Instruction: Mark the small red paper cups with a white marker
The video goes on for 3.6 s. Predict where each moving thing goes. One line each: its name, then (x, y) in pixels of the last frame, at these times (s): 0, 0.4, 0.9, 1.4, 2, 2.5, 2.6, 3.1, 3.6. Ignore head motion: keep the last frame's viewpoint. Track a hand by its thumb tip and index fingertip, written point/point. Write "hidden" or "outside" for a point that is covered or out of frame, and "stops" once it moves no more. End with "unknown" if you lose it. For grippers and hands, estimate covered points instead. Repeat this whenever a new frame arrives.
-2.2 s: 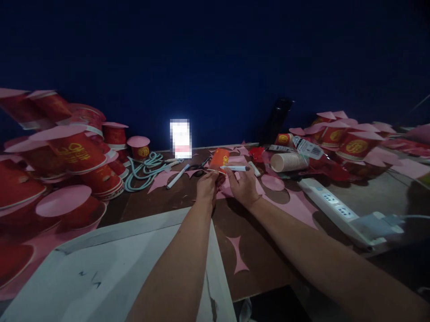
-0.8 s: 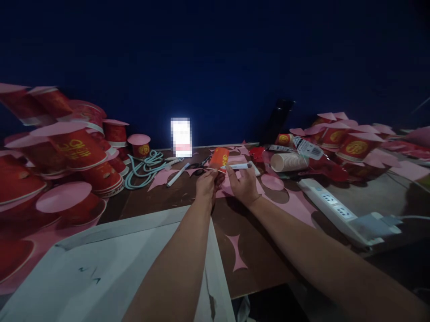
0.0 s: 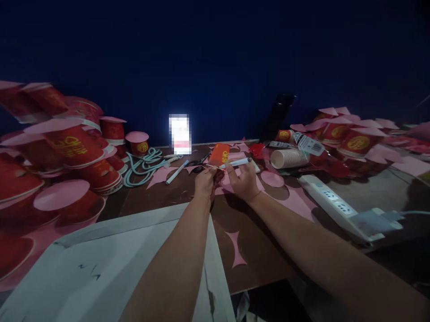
small red paper cup with pink disc: (219, 155) (218, 155) (219, 156) (220, 156) (219, 157) (220, 155) (219, 154) (199, 157) (194, 158)
white marker: (236, 163) (236, 162) (240, 162) (238, 162) (237, 163) (236, 163) (235, 163) (219, 139) (187, 136)
left hand: (218, 167)/(218, 167) (219, 167)/(218, 167) (217, 167)/(217, 167) (218, 166)/(218, 166) (218, 167)/(219, 168) (220, 166)/(220, 168) (220, 166)/(220, 168) (199, 167)/(201, 167) (195, 170)/(196, 170)
right hand: (227, 164)/(227, 163) (227, 164)/(226, 163) (231, 163)/(229, 160) (229, 164)/(227, 160) (228, 164)/(227, 161) (227, 164)/(225, 162) (226, 165)/(225, 161) (215, 145)/(209, 133) (195, 148)/(186, 142)

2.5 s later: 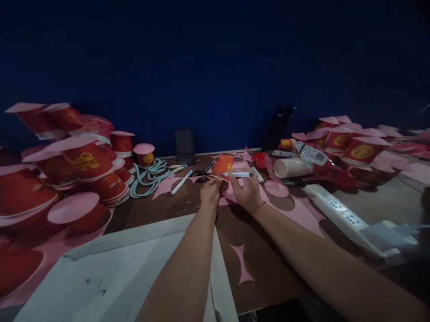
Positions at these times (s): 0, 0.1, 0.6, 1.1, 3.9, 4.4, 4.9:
small red paper cup with pink disc: (223, 165) (222, 165) (203, 167) (198, 168) (209, 161) (223, 161) (225, 163)
white marker: (239, 174) (238, 174) (222, 151) (191, 147) (245, 151) (246, 181) (245, 180)
left hand: (224, 177)/(224, 178) (223, 177)/(223, 179) (203, 177)/(205, 178) (199, 180)/(200, 180) (211, 170)/(213, 177) (223, 172)/(221, 174) (225, 173)/(222, 175)
right hand: (230, 175)/(229, 173) (230, 176)/(228, 172) (219, 156)/(212, 145) (198, 158)/(190, 153) (240, 148)/(238, 139) (239, 180)/(233, 171) (236, 178)/(234, 173)

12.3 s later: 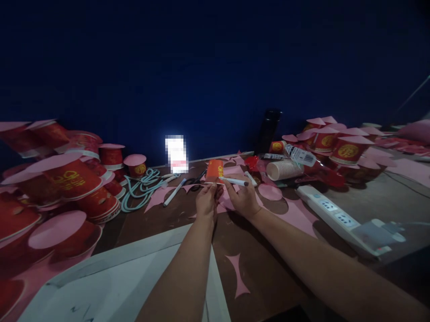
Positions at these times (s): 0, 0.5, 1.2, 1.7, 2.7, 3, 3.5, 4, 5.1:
left hand: (218, 182)/(217, 184) (217, 182)/(215, 183) (217, 182)/(216, 181) (217, 181)/(216, 183) (220, 182)/(219, 183) (223, 183)/(222, 182) (223, 183)/(222, 182) (224, 184)/(225, 184) (224, 187)/(228, 189)

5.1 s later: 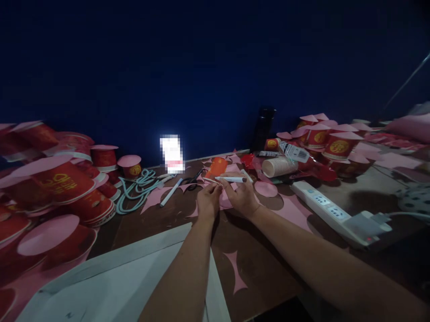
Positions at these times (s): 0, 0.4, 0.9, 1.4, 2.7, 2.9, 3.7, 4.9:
left hand: (221, 186)/(224, 188) (220, 183)/(219, 184) (220, 182)/(219, 182) (220, 183)/(219, 183) (218, 188)/(220, 189) (218, 189)/(220, 190) (213, 182)/(213, 181) (217, 184)/(221, 185)

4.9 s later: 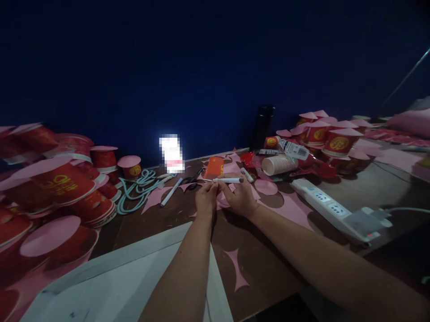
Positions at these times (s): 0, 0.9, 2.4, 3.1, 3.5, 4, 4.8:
white marker: (229, 180) (228, 180) (234, 177) (240, 175) (236, 176) (234, 177) (231, 179)
right hand: (221, 182)/(218, 179) (221, 181)/(218, 179) (225, 178)/(225, 176) (230, 176)/(229, 172) (227, 178)/(226, 175) (226, 178)/(225, 175) (223, 181)/(222, 178)

